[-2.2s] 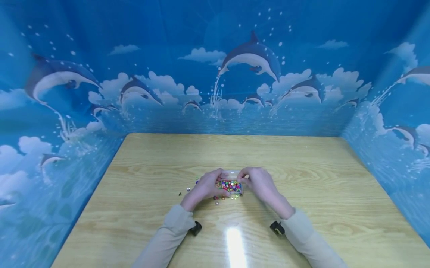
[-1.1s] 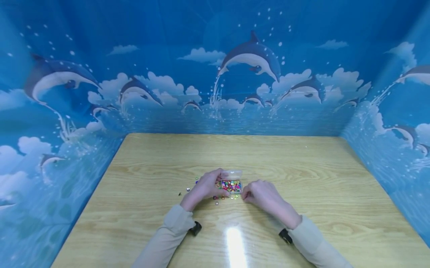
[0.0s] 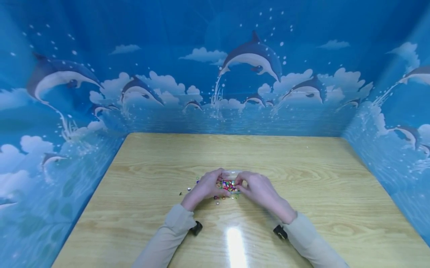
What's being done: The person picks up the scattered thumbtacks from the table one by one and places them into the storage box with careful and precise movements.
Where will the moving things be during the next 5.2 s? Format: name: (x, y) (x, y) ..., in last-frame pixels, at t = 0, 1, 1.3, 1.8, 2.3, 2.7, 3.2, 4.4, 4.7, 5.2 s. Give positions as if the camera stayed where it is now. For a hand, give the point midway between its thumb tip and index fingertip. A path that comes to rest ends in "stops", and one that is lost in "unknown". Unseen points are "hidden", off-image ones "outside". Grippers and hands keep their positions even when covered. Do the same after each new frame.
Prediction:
right hand: (236, 187) (237, 198) (237, 193) (234, 179) (239, 187) (239, 197) (236, 199) (236, 186) (235, 178) (236, 176)

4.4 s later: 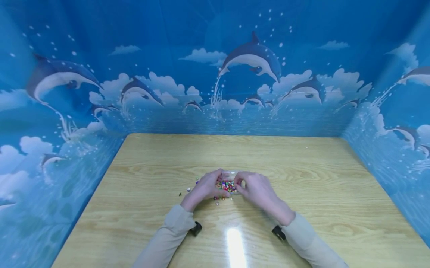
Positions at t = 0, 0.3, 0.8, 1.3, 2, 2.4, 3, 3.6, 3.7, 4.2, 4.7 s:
blue thumbtack: (198, 182) (198, 182) (198, 182) (198, 182) (198, 182) (198, 182) (198, 182) (211, 176) (217, 181) (228, 186) hidden
left hand: (229, 186) (229, 186) (229, 187) (229, 187) (229, 186) (208, 167) (197, 179) (211, 177) (218, 181) (227, 186) (221, 174)
right hand: (235, 186) (235, 178) (235, 177) (233, 184) stops

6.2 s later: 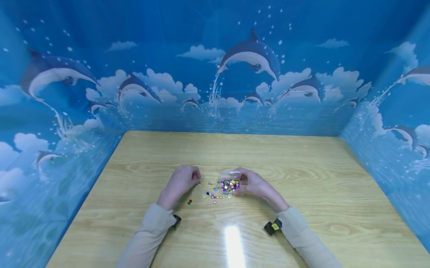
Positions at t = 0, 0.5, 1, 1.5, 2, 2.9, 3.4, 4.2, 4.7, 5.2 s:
dark metallic thumbtack: (200, 179) (213, 181) (227, 180) hidden hidden hidden hidden hidden hidden hidden
copper thumbtack: (210, 183) (210, 183) (210, 183) (210, 183) (210, 183) (209, 183) (220, 182) hidden hidden hidden
left hand: (199, 181) (211, 183) (228, 182) (222, 175) (206, 179) (209, 179) (220, 183) (225, 179) (198, 172) (179, 192)

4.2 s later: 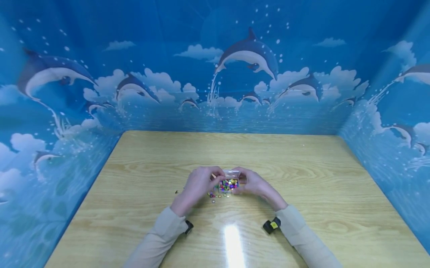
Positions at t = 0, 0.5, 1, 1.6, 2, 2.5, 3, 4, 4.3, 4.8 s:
dark thumbtack: (176, 191) (176, 191) (178, 191) (181, 186) (200, 179) (218, 179) hidden hidden hidden hidden
shiny silver thumbtack: (185, 187) (185, 187) (185, 187) (185, 187) (185, 187) (185, 187) (185, 187) (185, 187) (186, 183) (198, 184)
left hand: (223, 178) (196, 171) (177, 192) (181, 188) (199, 180) (218, 181) (222, 182) (185, 188) (186, 183) (199, 185)

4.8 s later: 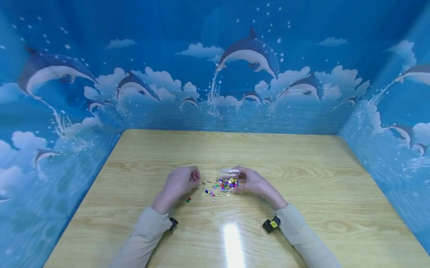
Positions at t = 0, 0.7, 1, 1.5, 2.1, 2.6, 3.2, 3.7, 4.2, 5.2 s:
shiny silver thumbtack: (198, 183) (224, 181) hidden hidden hidden hidden hidden hidden hidden hidden
red thumbtack: (189, 198) (189, 198) (189, 198) (189, 198) (190, 198) (193, 192) (214, 179) (226, 179) hidden hidden
left hand: (199, 184) (225, 182) (222, 180) (199, 184) (191, 199) (194, 194) (214, 181) (227, 179) (225, 179) (189, 198)

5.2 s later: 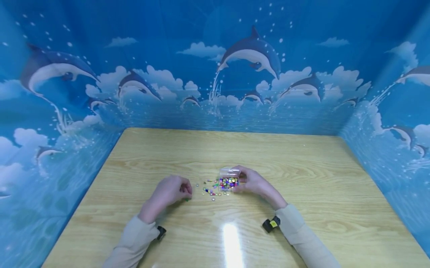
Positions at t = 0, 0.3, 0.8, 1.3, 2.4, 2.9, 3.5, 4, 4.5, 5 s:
green thumbtack: (189, 197) (188, 201) (187, 197) (199, 186) hidden hidden hidden hidden hidden hidden
small silver thumbtack: (197, 185) (197, 185) (197, 185) hidden hidden hidden (198, 184) (203, 178) (223, 181) (231, 181)
left hand: (190, 197) (187, 201) (187, 197) (199, 188) (223, 181) (209, 173) (198, 185) (204, 179) (223, 183) (233, 181)

